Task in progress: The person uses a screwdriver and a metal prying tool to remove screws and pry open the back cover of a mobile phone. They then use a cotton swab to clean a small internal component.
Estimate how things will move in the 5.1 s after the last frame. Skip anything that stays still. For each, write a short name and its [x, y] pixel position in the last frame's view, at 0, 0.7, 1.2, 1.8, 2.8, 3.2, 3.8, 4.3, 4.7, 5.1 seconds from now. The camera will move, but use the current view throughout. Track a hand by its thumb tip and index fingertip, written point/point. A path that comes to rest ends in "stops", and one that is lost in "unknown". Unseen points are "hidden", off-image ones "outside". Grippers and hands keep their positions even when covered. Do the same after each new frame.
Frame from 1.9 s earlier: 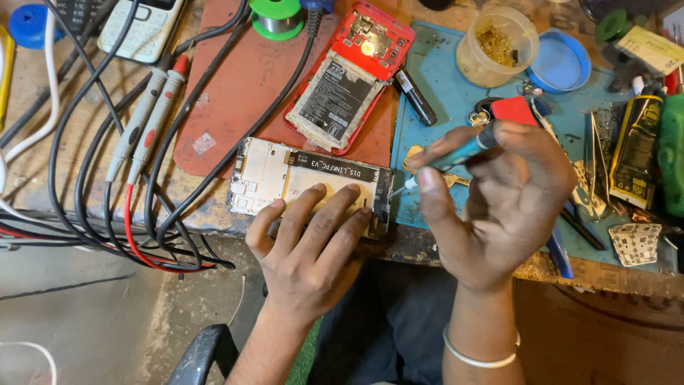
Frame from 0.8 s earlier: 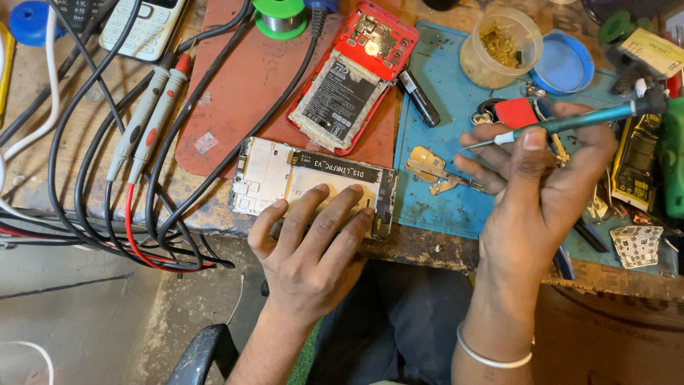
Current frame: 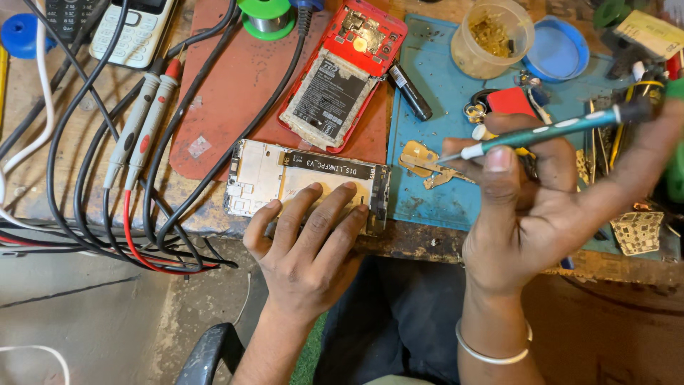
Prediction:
green precision screwdriver: [545, 133] [455, 179] [449, 186] [430, 196] [434, 198] [436, 197] [459, 181] [479, 171] [569, 126] [570, 126]
left hand: [365, 238]/[360, 208] [357, 236]/[360, 208] [359, 231]/[359, 208] [354, 236]/[357, 209] [351, 236]/[356, 207] [355, 233]/[357, 207] [351, 236]/[359, 208] [356, 233]/[360, 207] stops
right hand: [500, 168]/[626, 142] [423, 201]/[510, 158] [419, 204]/[499, 165] [415, 211]/[486, 170] [410, 209]/[479, 171] [415, 211]/[481, 171] [430, 208]/[524, 158] [451, 187]/[574, 147] [535, 134]/[566, 117] [541, 133]/[570, 111]

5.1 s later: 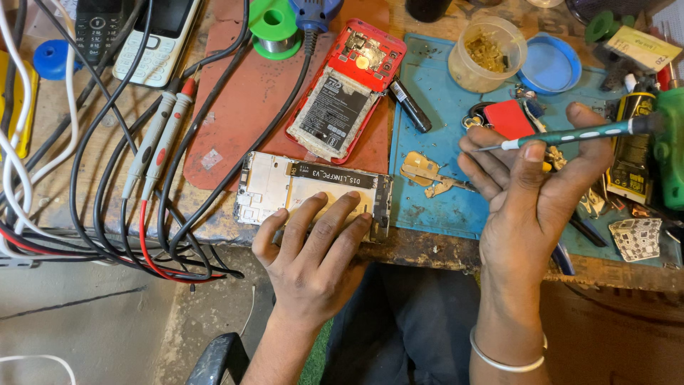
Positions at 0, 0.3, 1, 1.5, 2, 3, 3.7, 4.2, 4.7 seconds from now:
green precision screwdriver: [566, 136] [570, 143] [562, 145] [492, 163] [437, 191] [417, 213] [429, 203] stops
left hand: [362, 240]/[364, 218] [362, 241]/[363, 218] [372, 280]/[349, 217] [348, 228]/[339, 208] stops
right hand: [538, 144]/[566, 122] [535, 153]/[561, 134] [523, 149]/[549, 132] [461, 184]/[528, 137] [421, 214]/[494, 160] [402, 233]/[450, 196] [412, 220]/[474, 187] [406, 219]/[468, 176] [406, 217]/[474, 181]

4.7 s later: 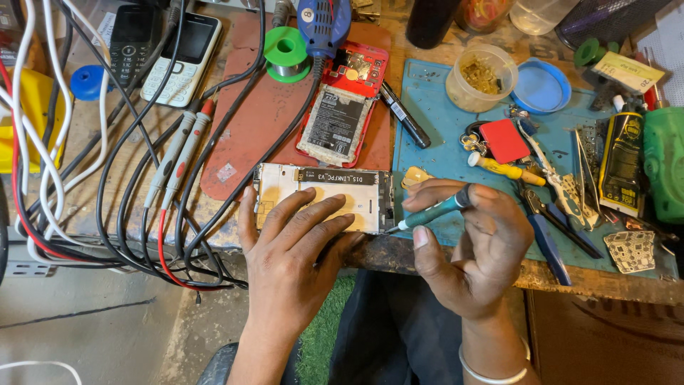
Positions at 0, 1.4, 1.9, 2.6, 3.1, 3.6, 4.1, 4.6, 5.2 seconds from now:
green precision screwdriver: [432, 213] [431, 210] [430, 209] [432, 203] [441, 196] [443, 196] [531, 159] [571, 145] [556, 155]
left hand: [353, 238]/[347, 219] [353, 238]/[346, 221] [354, 239]/[347, 221] [354, 238]/[347, 220] [355, 238]/[348, 220] [355, 238]/[348, 220] [358, 237]/[349, 221] [356, 237]/[348, 221] [393, 238]/[366, 208]
right hand: [408, 229]/[471, 193] [403, 230]/[470, 187] [401, 228]/[473, 183] [402, 227]/[468, 173] [410, 231]/[491, 171] [413, 231]/[494, 173] [490, 173]/[595, 130] [542, 155]/[564, 133] [522, 164]/[542, 153]

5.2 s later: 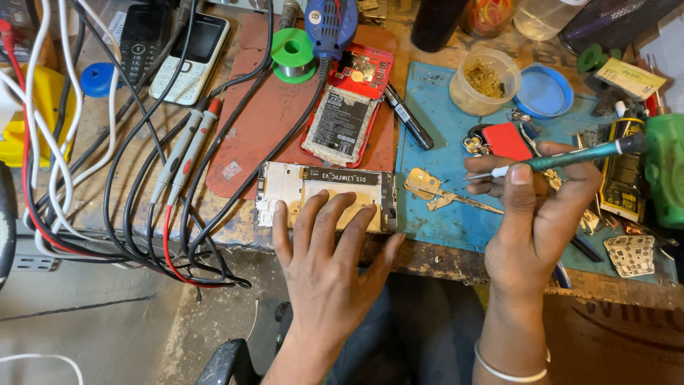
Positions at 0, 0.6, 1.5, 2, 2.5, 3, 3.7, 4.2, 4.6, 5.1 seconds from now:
opened phone with silver inner frame: [326, 198] [324, 197] [324, 187] [326, 186] stops
green precision screwdriver: [558, 159] [552, 162] [541, 161] [476, 164] [459, 151] [431, 129] [469, 135] [519, 138] [525, 141] [547, 134]
left hand: [394, 239]/[368, 209] [399, 226]/[371, 208] [356, 254]/[350, 229] [374, 237]/[363, 214] [379, 239]/[366, 216] [377, 237]/[365, 215] [381, 240]/[362, 213] [380, 238]/[360, 216] [378, 239]/[362, 220] [377, 250]/[350, 219]
right hand: [523, 167]/[543, 157] [506, 168]/[527, 158] [491, 175]/[514, 162] [450, 186]/[454, 157] [433, 176]/[446, 146] [418, 147]/[417, 128] [466, 150]/[464, 131] [520, 147]/[516, 130] [533, 148]/[522, 131] [550, 147]/[548, 144]

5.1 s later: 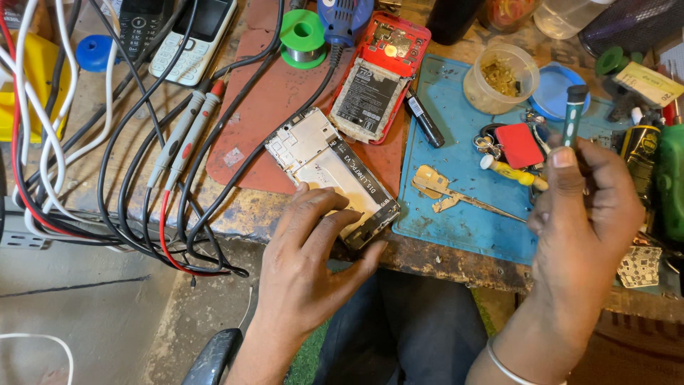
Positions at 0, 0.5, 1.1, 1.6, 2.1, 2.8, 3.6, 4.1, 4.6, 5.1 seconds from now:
green precision screwdriver: [569, 139] [536, 175] [531, 171] stops
metal tweezers used for prying: [472, 201] [472, 201] [473, 200] [475, 196] [473, 201] [467, 208] [481, 194] [566, 196] [490, 221] [490, 229]
left hand: [377, 246]/[352, 213] [354, 264]/[339, 219] [365, 262]/[344, 228] [368, 253]/[356, 223] [364, 250]/[354, 225] [348, 263]/[333, 238] [350, 253]/[336, 234] [349, 255]/[335, 235] [354, 249]/[329, 239] [354, 251]/[331, 241]
right hand: [562, 151]/[559, 148] [531, 187]/[560, 163] [493, 228]/[497, 202] [490, 205]/[495, 195] [481, 223]/[489, 197] [470, 223]/[469, 187] [478, 210]/[479, 182] [542, 211]/[524, 200] [485, 218]/[466, 199] [480, 224]/[466, 204]

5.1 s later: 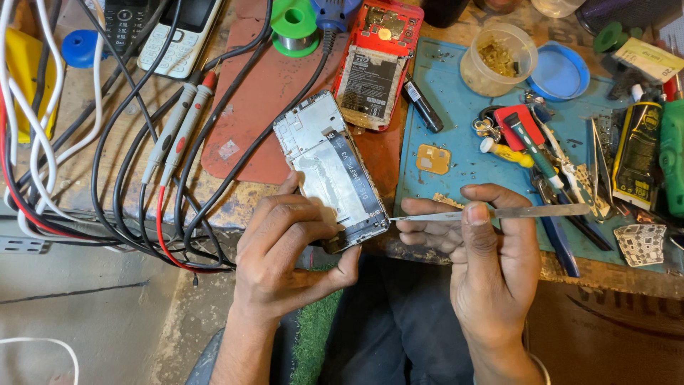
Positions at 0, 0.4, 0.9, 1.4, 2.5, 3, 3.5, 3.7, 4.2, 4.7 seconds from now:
metal tweezers used for prying: [492, 214] [493, 215] [492, 203] [488, 202] [457, 212] [520, 204] [410, 253] [438, 253] [505, 192] [621, 226]
small black phone speaker cover: [359, 232] [359, 232] [359, 232] [359, 232] [359, 243] [371, 237] [371, 245] [382, 245] [456, 170] [458, 178]
left hand: [355, 242]/[331, 232] [355, 241]/[331, 231] [356, 241]/[336, 232] [356, 241]/[336, 231] [371, 245]/[357, 233] [376, 246]/[362, 231] [370, 255]/[362, 228] [376, 257]/[363, 229] [381, 253]/[354, 225] [360, 259]/[331, 221]
right hand: [481, 209]/[467, 190] [484, 210]/[472, 190] [472, 203]/[465, 185] [460, 203]/[453, 190] [437, 219]/[440, 203] [473, 215]/[453, 196] [420, 258]/[396, 232] [432, 248]/[420, 225] [494, 197]/[504, 169] [574, 210]/[554, 198]

